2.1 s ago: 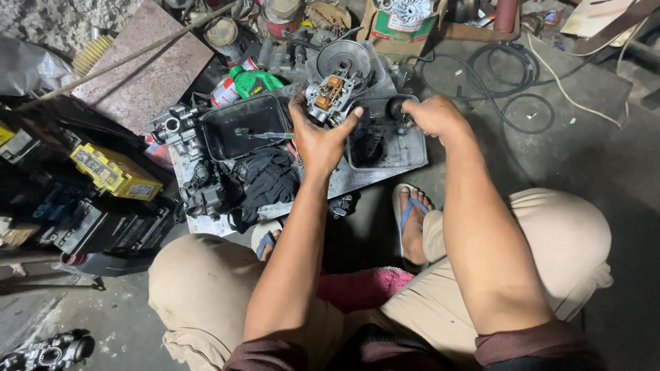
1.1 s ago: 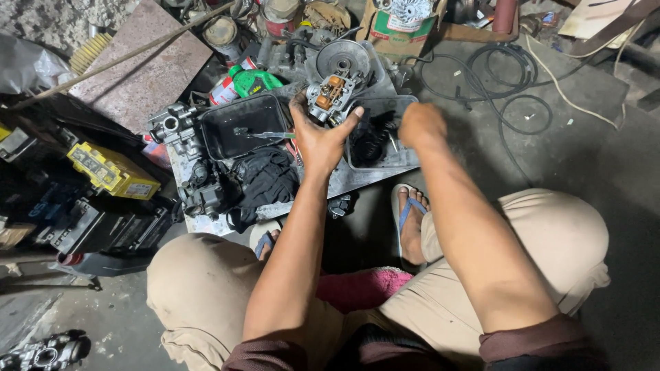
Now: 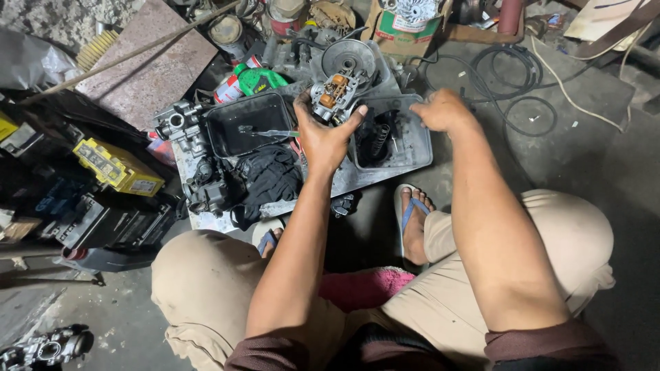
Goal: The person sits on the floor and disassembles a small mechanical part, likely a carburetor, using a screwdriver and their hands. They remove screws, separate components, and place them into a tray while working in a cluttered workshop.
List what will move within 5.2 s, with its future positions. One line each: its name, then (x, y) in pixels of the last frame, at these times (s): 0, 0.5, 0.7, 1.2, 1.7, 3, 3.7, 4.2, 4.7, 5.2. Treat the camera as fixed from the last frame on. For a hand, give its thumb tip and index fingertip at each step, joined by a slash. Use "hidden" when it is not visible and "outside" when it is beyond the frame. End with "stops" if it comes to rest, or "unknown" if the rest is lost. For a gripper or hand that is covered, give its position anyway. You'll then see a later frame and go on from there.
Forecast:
carburetor body with orange floats: (335, 95) (335, 92) (336, 92) (335, 94) (334, 94) (334, 94) (338, 95) (339, 94) (336, 94) (305, 81)
metal coil spring: (379, 138) (383, 138) (396, 137) (392, 149) stops
gray metal float bowl: hidden hidden hidden hidden hidden (383, 108) (388, 119) (383, 113) (368, 129) (368, 129)
left hand: (366, 110)/(314, 91) (367, 107)/(313, 89) (368, 108)/(314, 90) (365, 109)/(313, 91) (364, 109)/(312, 92) (360, 110)/(313, 91) (373, 111)/(317, 87) (365, 114)/(317, 87) (364, 112)/(314, 88) (335, 97)/(286, 79)
right hand: (415, 109)/(428, 114) (388, 131)/(395, 119) (398, 117)/(405, 110) (407, 128)/(414, 123) (393, 124)/(392, 113) (404, 97)/(408, 95) (400, 115)/(403, 113) (394, 115)/(395, 111) (370, 159)/(376, 152) (376, 152)/(378, 147)

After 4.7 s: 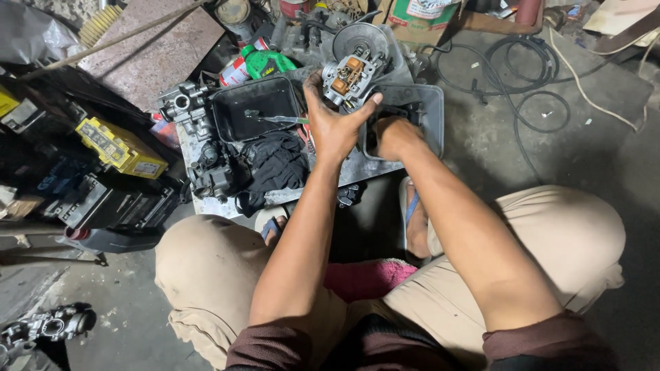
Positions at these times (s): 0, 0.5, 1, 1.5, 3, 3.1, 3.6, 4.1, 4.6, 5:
carburetor body with orange floats: (349, 79) (317, 64) (312, 62) (315, 61) (300, 60) (300, 60) (299, 60) (300, 61) (308, 70) (303, 65)
translucent gray plastic tub: (403, 123) (403, 123) (403, 123) (403, 123) (391, 122) (393, 123) (394, 111) (392, 110) (392, 114) (386, 118)
left hand: (377, 100)/(325, 73) (347, 82)/(297, 61) (343, 78)/(291, 61) (347, 78)/(293, 60) (332, 74)/(284, 60) (335, 74)/(283, 61) (332, 74)/(280, 60) (333, 79)/(280, 64) (347, 85)/(287, 65) (342, 81)/(280, 65)
right hand: (378, 149)/(384, 143) (384, 143)/(386, 138) (379, 154)/(387, 148) (379, 147)/(380, 146) (363, 121)/(373, 117) (348, 127)/(348, 115) (353, 143)/(345, 130) (329, 114)/(333, 106) (318, 111)/(328, 95) (332, 68)/(331, 71)

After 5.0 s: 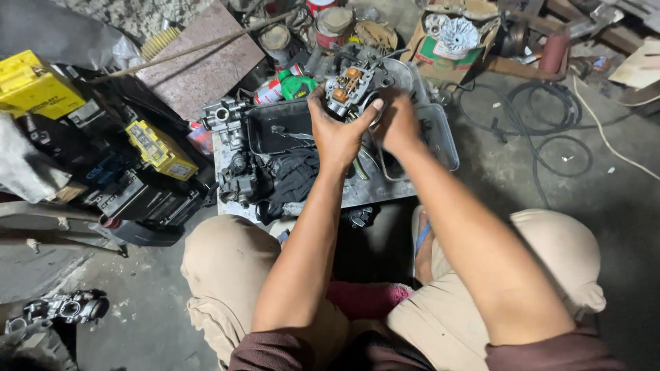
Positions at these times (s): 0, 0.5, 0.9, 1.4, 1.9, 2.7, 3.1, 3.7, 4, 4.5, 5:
carburetor body with orange floats: (349, 88) (322, 47) (330, 41) (332, 47) (326, 41) (339, 54) stops
left hand: (382, 104)/(328, 86) (361, 72)/(301, 54) (324, 50)/(307, 15) (312, 45)/(317, 33) (315, 44)/(317, 31) (333, 47)/(327, 36) (315, 47)/(315, 45) (313, 51)/(317, 44) (323, 55)/(325, 48) (321, 52)/(323, 48) (312, 49)/(317, 49)
right hand: (372, 94)/(370, 97) (367, 39)/(368, 28) (358, 25)/(355, 16) (348, 23)/(343, 20) (340, 31)/(343, 15) (337, 42)/(339, 38) (317, 72)/(322, 46) (329, 78)/(329, 28) (336, 80)/(335, 30) (333, 80)/(332, 35) (317, 76)/(327, 30)

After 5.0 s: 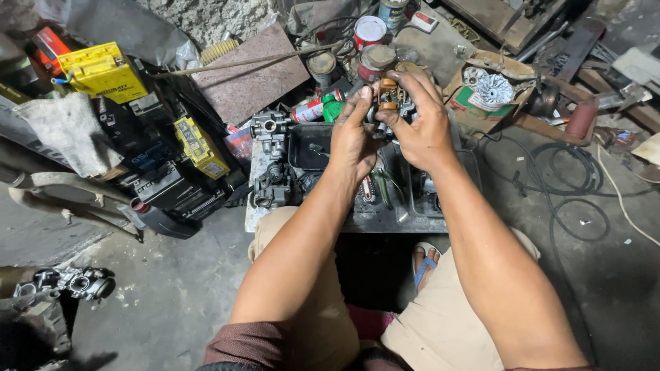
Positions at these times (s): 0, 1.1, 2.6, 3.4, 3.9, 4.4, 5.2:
carburetor body with orange floats: (391, 100) (397, 103) (393, 114) (390, 114) (391, 112) stops
left hand: (368, 88)/(370, 88) (380, 104)/(376, 89) (379, 113)/(377, 73) (380, 115)/(379, 66) (375, 111)/(383, 76) (361, 86)/(392, 84) (357, 92)/(367, 89)
right hand: (373, 113)/(389, 76) (373, 114)/(404, 63) (366, 134)/(400, 67) (361, 135)/(399, 66) (365, 126)/(407, 62) (371, 123)/(414, 60) (376, 129)/(396, 73)

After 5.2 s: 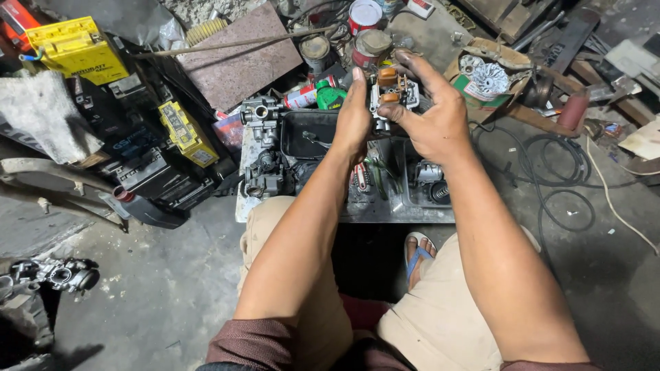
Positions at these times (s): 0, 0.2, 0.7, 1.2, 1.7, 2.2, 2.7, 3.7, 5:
right hand: (377, 116)/(400, 56) (379, 118)/(398, 59) (381, 118)/(402, 59) (381, 120)/(400, 58) (378, 118)/(394, 68) (379, 119)/(394, 73) (379, 116)/(394, 73) (383, 122)/(396, 78) (408, 98)/(412, 78)

